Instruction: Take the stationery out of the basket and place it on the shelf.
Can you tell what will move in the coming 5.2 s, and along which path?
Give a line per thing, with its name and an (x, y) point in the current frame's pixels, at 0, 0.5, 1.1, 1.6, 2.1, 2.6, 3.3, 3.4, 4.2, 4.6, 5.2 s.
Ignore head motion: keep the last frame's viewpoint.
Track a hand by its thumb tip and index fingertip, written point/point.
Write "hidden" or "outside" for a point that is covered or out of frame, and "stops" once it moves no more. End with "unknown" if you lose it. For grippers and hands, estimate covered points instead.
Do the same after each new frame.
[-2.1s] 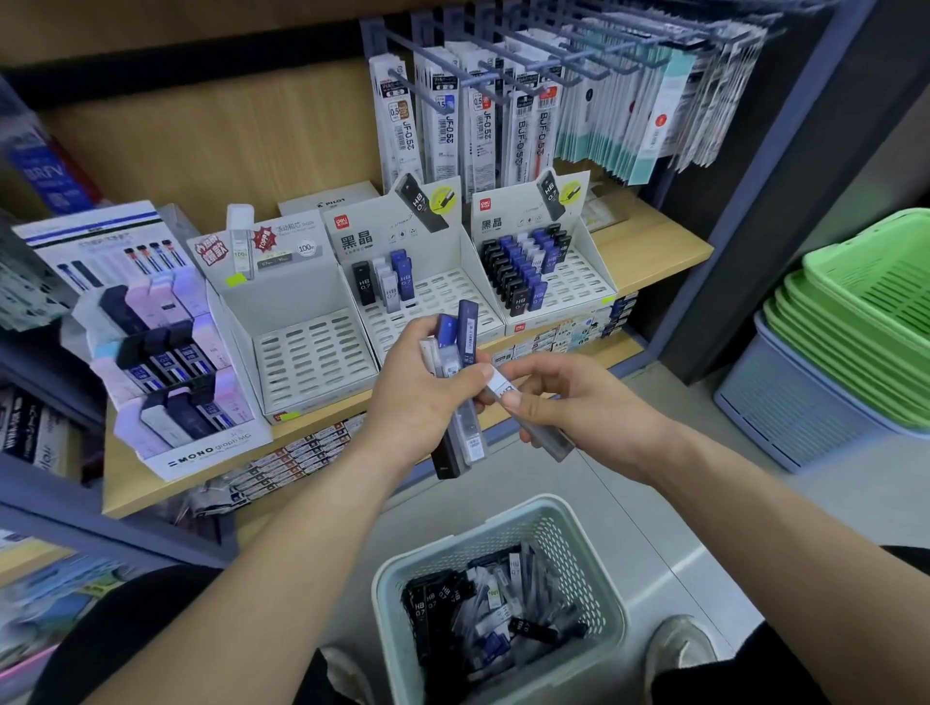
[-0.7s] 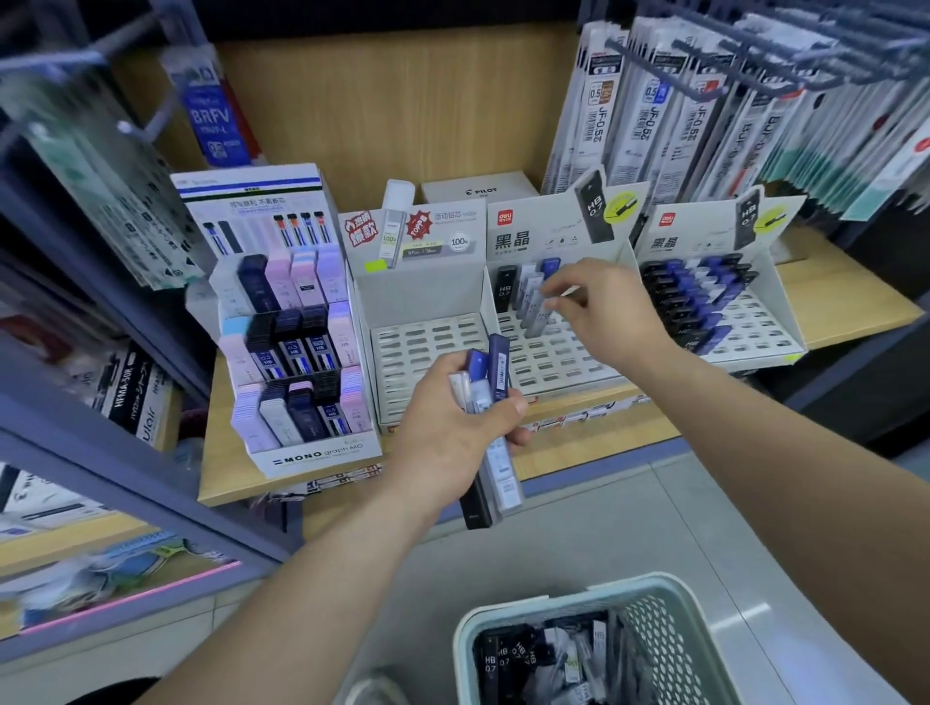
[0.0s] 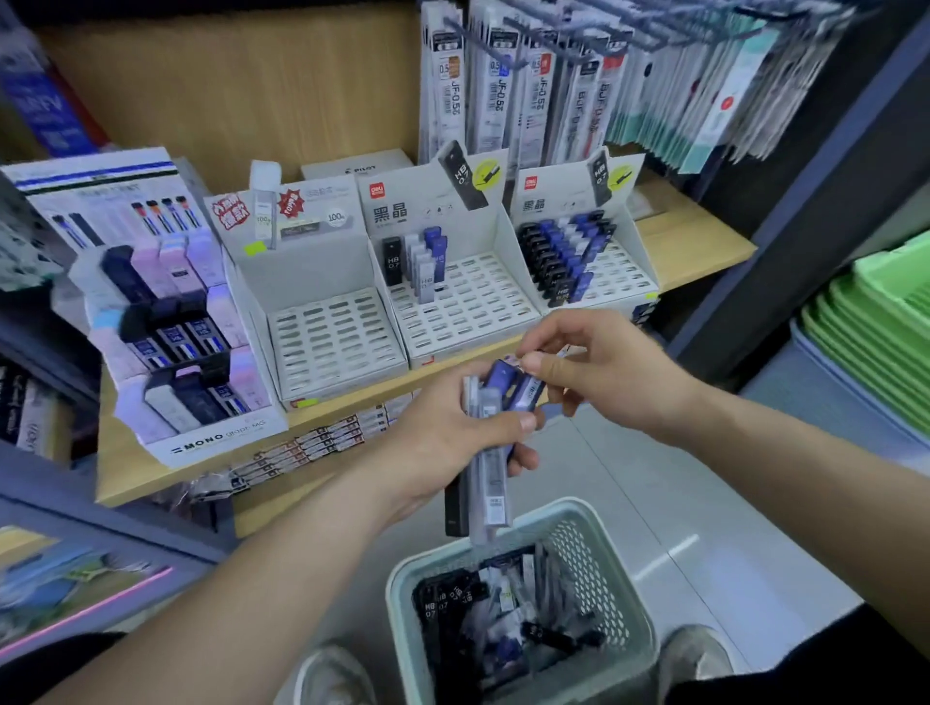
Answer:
blue pencil lead case: (526, 397) (581, 409) (575, 405) (568, 410) (538, 351) (451, 264) stops
translucent grey pencil lead case: hidden hidden hidden hidden hidden hidden hidden hidden (521, 372) (565, 359) (547, 362)
blue pencil lead case: (498, 381) (533, 388) (516, 349) (498, 346) (441, 328) (358, 319) (354, 306) (361, 305) (470, 296) (489, 303) (460, 322)
black pencil lead case: (456, 503) (494, 504) (496, 469) (478, 464) (429, 445) (362, 437) (367, 422) (376, 420) (461, 406) (473, 411) (438, 433)
left hand: (532, 420)/(529, 387) (570, 429)/(559, 396) (557, 383)/(538, 351) (540, 379)/(516, 344) (482, 360)/(463, 326) (403, 345)/(383, 321) (400, 327)/(380, 306) (407, 324)/(384, 302) (502, 316)/(494, 291) (520, 323)/(508, 300) (486, 346)/(480, 321)
right hand: (523, 361)/(522, 361) (603, 364)/(604, 374) (591, 448)/(593, 408) (565, 409)/(558, 350) (546, 317)/(557, 311) (464, 251)/(466, 244) (452, 261)/(444, 254) (447, 304)/(442, 308) (528, 397)/(537, 397) (557, 381)/(557, 342) (549, 324)/(564, 318)

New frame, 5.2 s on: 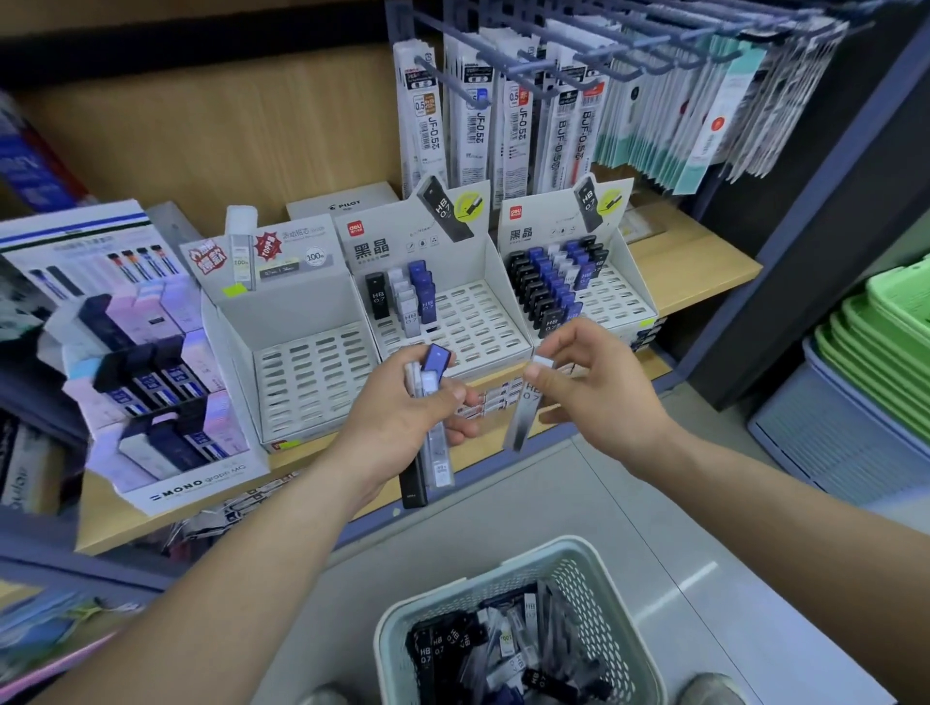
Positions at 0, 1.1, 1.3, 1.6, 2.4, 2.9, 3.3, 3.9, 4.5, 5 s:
translucent grey pencil lead case: (527, 403) (417, 322) stops
blue pencil lead case: (434, 363) (346, 364) (348, 365) (383, 364) (498, 385) (512, 360) (479, 325) (436, 309) stops
black pencil lead case: (411, 481) (338, 486) (337, 486) (361, 487) (443, 501) (432, 490) (379, 483) (348, 478) (369, 458) (433, 427)
translucent grey pencil lead case: hidden hidden hidden hidden (475, 471) (460, 457) (398, 451) (364, 447) (382, 426) (439, 392)
left hand: (461, 388)/(456, 361) (377, 387)/(366, 358) (376, 387)/(367, 360) (407, 389)/(406, 358) (512, 419)/(525, 389) (491, 400)/(493, 379) (428, 386)/(425, 372) (380, 377)/(380, 368) (390, 358)/(388, 349) (436, 319)/(428, 315)
right hand: (527, 364)/(542, 358) (422, 303)/(415, 300) (418, 314)/(407, 308) (409, 325)/(400, 329) (509, 370)/(505, 371) (544, 325)/(548, 320) (498, 294)/(500, 280) (453, 296)/(446, 290) (447, 347)/(446, 350) (417, 442)/(453, 412)

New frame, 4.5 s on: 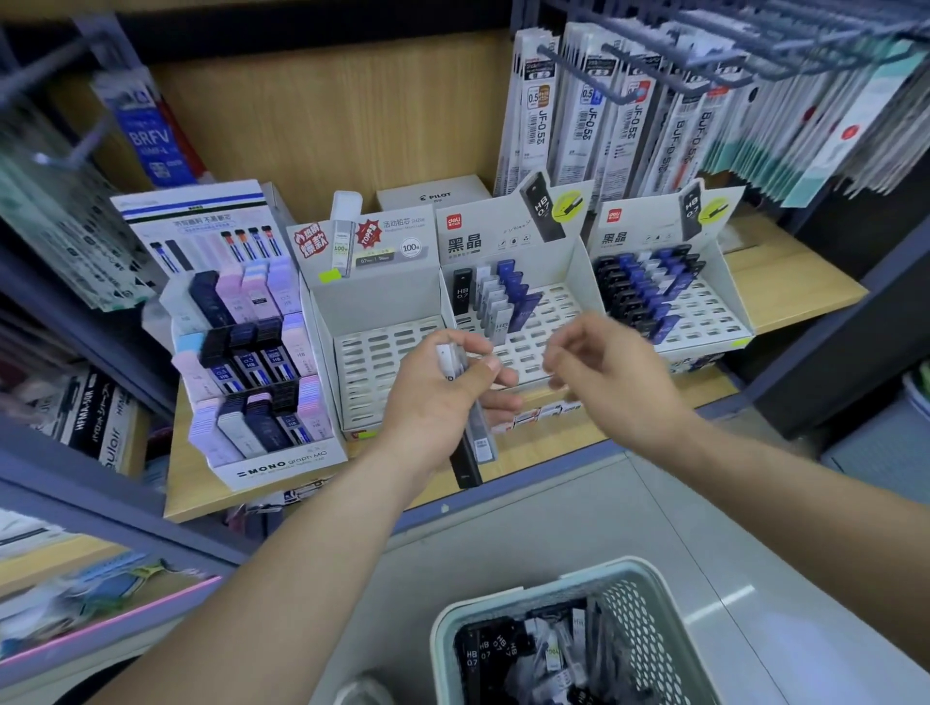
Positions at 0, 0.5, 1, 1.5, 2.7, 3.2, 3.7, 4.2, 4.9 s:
black pencil lead case: (464, 461) (545, 439) (578, 400) (591, 384) (617, 401) (676, 356) (707, 275) (700, 281) (700, 281)
translucent grey pencil lead case: (478, 429) (552, 401) (582, 379) (560, 335) (557, 405) (551, 398) (631, 358) (616, 356) (679, 385)
translucent grey pencil lead case: hidden (512, 345) (551, 331) (542, 372) (532, 416) (536, 385) (613, 363) (596, 361) (650, 389)
left hand: (492, 359)/(490, 350) (557, 325)/(550, 320) (571, 332)/(572, 322) (569, 337)/(576, 333) (571, 375)/(579, 370) (562, 361)/(576, 368) (632, 332)/(650, 339) (614, 334)/(629, 338) (681, 368)/(701, 358)
right hand: (549, 353)/(549, 357) (533, 453)/(568, 425) (579, 412)/(579, 393) (601, 395)/(580, 377) (625, 378)/(635, 365) (686, 329)/(681, 314) (727, 267)/(717, 258) (713, 275)/(703, 266) (692, 336)/(686, 344)

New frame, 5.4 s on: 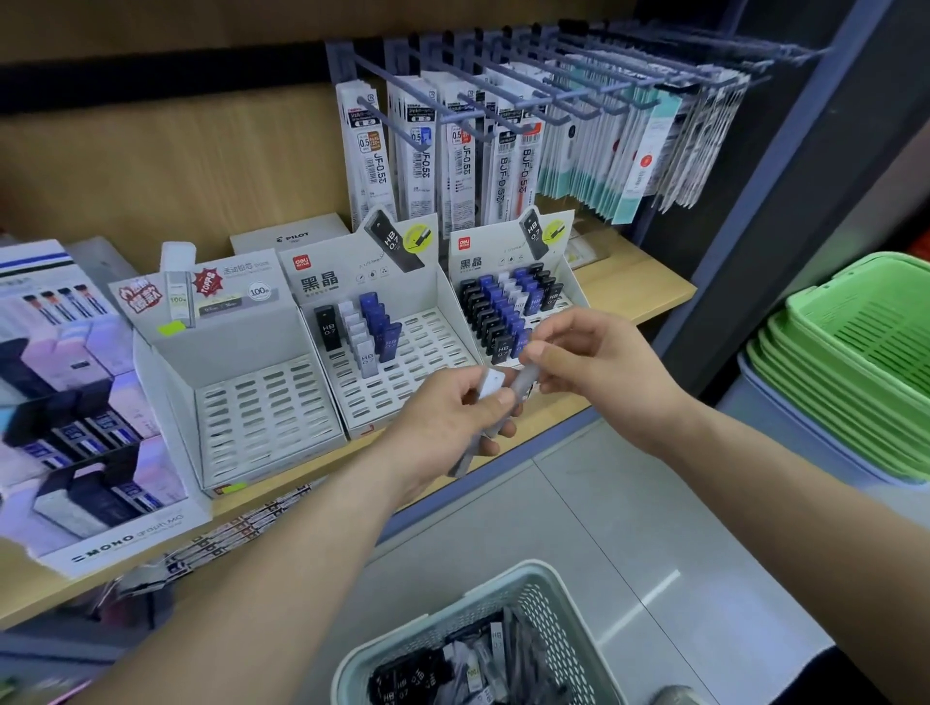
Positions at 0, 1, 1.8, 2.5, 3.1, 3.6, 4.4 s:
translucent grey pencil lead case: (519, 387) (496, 411) (369, 368) stops
translucent grey pencil lead case: (478, 417) (413, 406) (288, 420) (347, 413) (397, 379) (382, 371) (370, 380)
left hand: (508, 391)/(525, 390) (427, 381)/(443, 367) (291, 406)/(310, 383) (358, 400)/(357, 381) (384, 419)/(381, 400) (345, 443)/(335, 413) (390, 473)/(387, 444)
right hand: (528, 348)/(530, 345) (493, 392)/(483, 361) (381, 349)/(374, 346) (382, 375)/(372, 369) (412, 345)/(415, 337) (401, 355)/(400, 352) (429, 414)/(430, 401)

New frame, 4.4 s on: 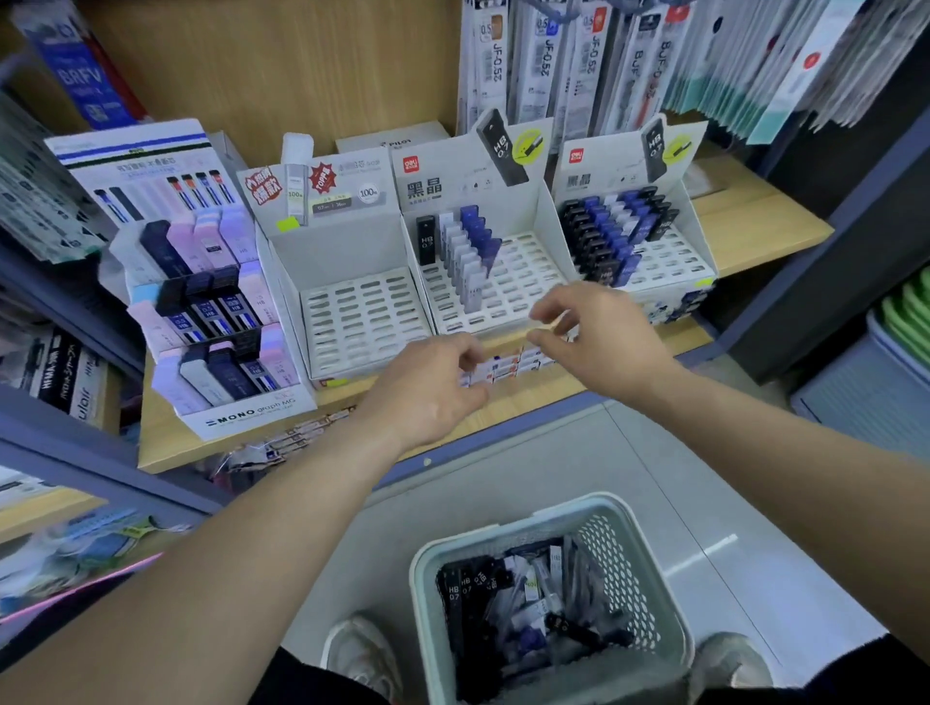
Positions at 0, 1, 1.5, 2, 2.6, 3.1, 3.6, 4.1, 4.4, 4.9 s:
pale green plastic basket: (548, 611) (536, 610) (535, 605) (531, 600) (528, 601) (528, 602) (530, 604) (548, 619) stops
translucent grey pencil lead case: hidden hidden hidden hidden hidden hidden hidden (592, 591) (593, 576) (649, 542)
bunch of grey pencil lead cases: hidden (587, 579) (585, 577) (587, 569) (587, 572) (591, 569) (576, 575) (566, 566) (560, 539) (543, 532)
left hand: (487, 385)/(484, 358) (590, 599)/(554, 544) (609, 606)/(570, 556) (615, 590)/(575, 548) (610, 597)/(591, 573) (618, 590)/(600, 568) (600, 565)/(585, 551) (593, 558)/(586, 549) (595, 527)/(575, 518) (612, 513)/(574, 475)
right hand: (531, 331)/(532, 319) (634, 562)/(642, 576) (637, 562)/(648, 579) (637, 564)/(647, 578) (639, 566)/(647, 578) (638, 566)/(647, 579) (633, 566)/(645, 568) (607, 596)/(601, 567) (587, 591)/(591, 570) (654, 541)/(625, 542)

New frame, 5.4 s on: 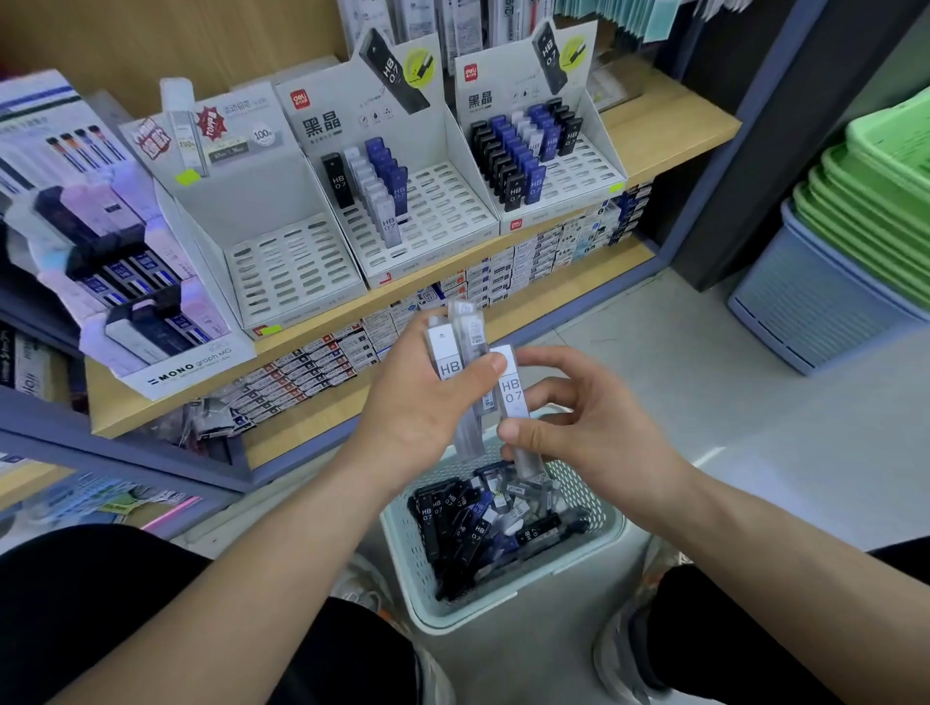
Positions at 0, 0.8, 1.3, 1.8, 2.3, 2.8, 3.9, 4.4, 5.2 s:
translucent grey pencil lead case: (516, 411) (436, 261) (401, 230) (392, 232) (391, 228) stops
translucent grey pencil lead case: hidden hidden hidden hidden (341, 253) (395, 244) (565, 196) (549, 140) (543, 144)
bunch of grey pencil lead cases: (459, 372) (337, 340) (296, 313) (306, 303) (338, 303) (360, 284) (468, 249) (449, 233) (447, 233)
left hand: (499, 356)/(476, 332) (377, 316)/(358, 294) (323, 288)/(309, 283) (333, 277)/(321, 273) (373, 279)/(358, 257) (394, 258)/(384, 239) (502, 232)/(491, 219) (480, 215)/(475, 203) (477, 215)/(469, 204)
right hand: (500, 426)/(504, 366) (444, 229)/(455, 220) (409, 213)/(410, 207) (390, 206)/(379, 202) (316, 248)/(346, 244) (386, 214)/(397, 213) (575, 173)/(578, 156) (560, 134)/(560, 128) (558, 124)/(544, 125)

